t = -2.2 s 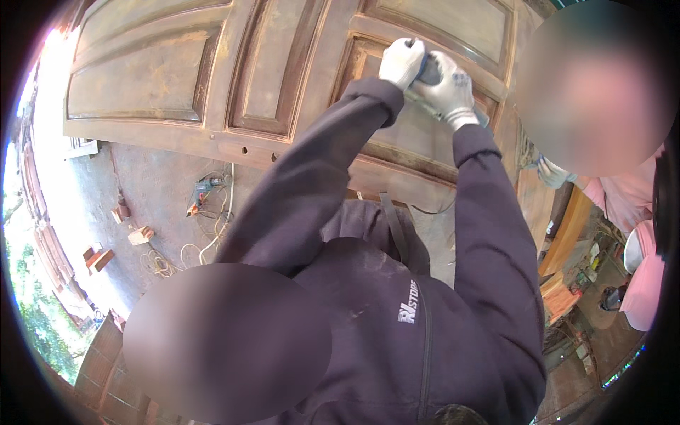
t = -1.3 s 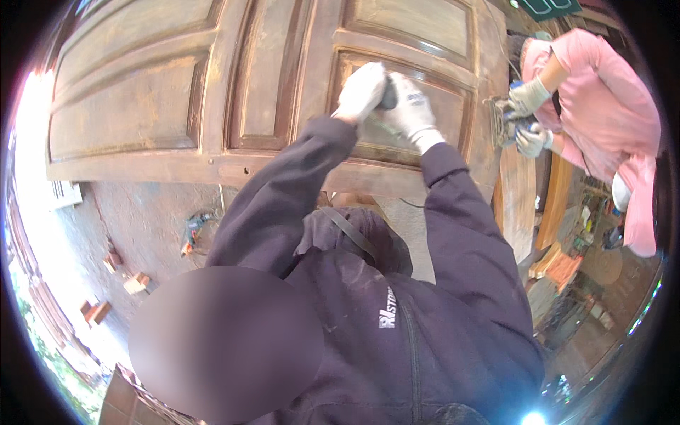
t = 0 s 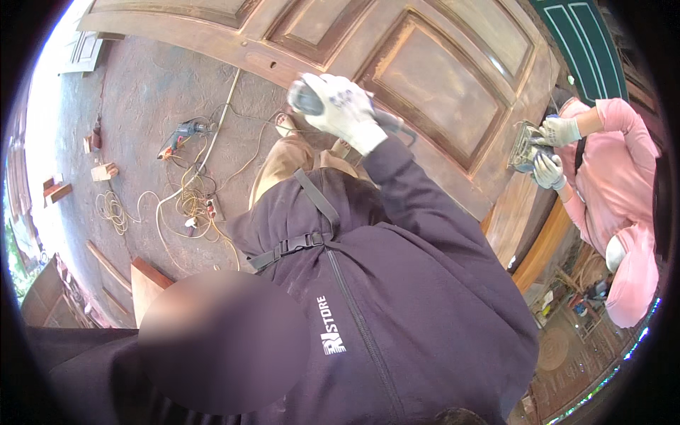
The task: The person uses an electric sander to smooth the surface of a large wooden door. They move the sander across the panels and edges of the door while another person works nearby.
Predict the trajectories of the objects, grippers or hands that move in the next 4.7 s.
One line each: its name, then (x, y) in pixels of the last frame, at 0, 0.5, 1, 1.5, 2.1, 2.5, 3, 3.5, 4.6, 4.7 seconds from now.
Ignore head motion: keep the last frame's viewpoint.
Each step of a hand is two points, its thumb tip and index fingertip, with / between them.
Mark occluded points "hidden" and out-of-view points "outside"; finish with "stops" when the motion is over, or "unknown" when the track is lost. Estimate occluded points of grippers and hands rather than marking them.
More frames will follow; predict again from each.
blue and gray electric sander: (331, 108) (328, 93) (254, 70) (351, 104) (251, 52) (203, 46) (331, 46) outside outside outside
left hand: (178, 85)/(180, 71) (176, 93)/(181, 81) (110, 26)/(117, 16) (355, 88)/(356, 78) (235, 39)/(239, 36) (180, 28)/(187, 31) (340, 29)/(345, 32) outside outside outside
right hand: (307, 116)/(304, 83) (323, 106)/(327, 72) (217, 78)/(218, 52) (328, 107)/(342, 95) (218, 69)/(234, 45) (172, 49)/(182, 38) (298, 56)/(332, 38) outside outside outside

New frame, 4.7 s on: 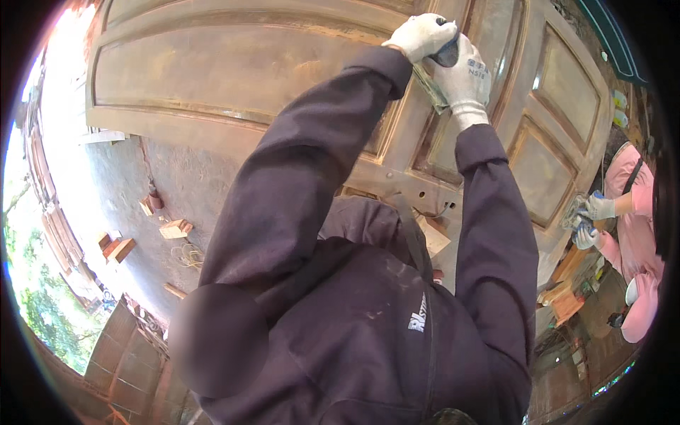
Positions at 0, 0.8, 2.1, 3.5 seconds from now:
blue and gray electric sander: (443, 62) (394, 204) (373, 118) (397, 141)
left hand: (451, 32)/(443, 34) (395, 191)/(391, 182) (376, 102)/(357, 71) (410, 130)/(399, 97)
right hand: (418, 59)/(449, 38) (398, 226)/(414, 192) (371, 154)/(387, 142) (382, 177)/(394, 176)

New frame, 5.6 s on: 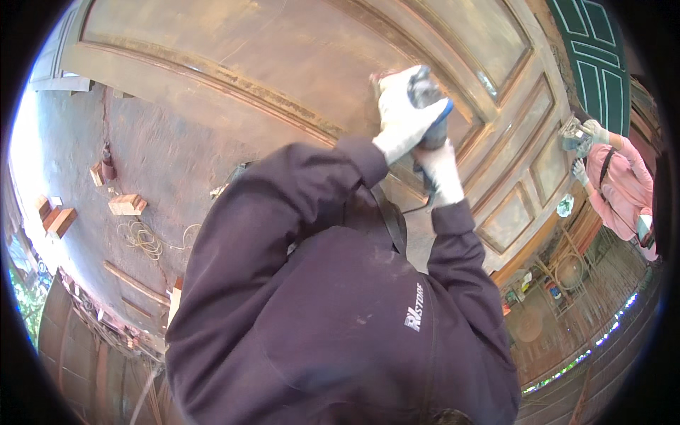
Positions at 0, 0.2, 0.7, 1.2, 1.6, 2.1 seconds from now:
blue and gray electric sander: (428, 112) (436, 119) (435, 97) (428, 103) (417, 86) (402, 80)
left hand: (447, 110)/(421, 75) (452, 115)/(430, 80) (446, 94)/(419, 59) (438, 94)/(412, 63) (426, 78)/(397, 48) (412, 70)/(383, 44)
right hand: (410, 150)/(427, 130) (415, 147)/(429, 133) (412, 136)/(431, 112) (409, 135)/(420, 126) (402, 129)/(417, 101) (387, 118)/(409, 93)

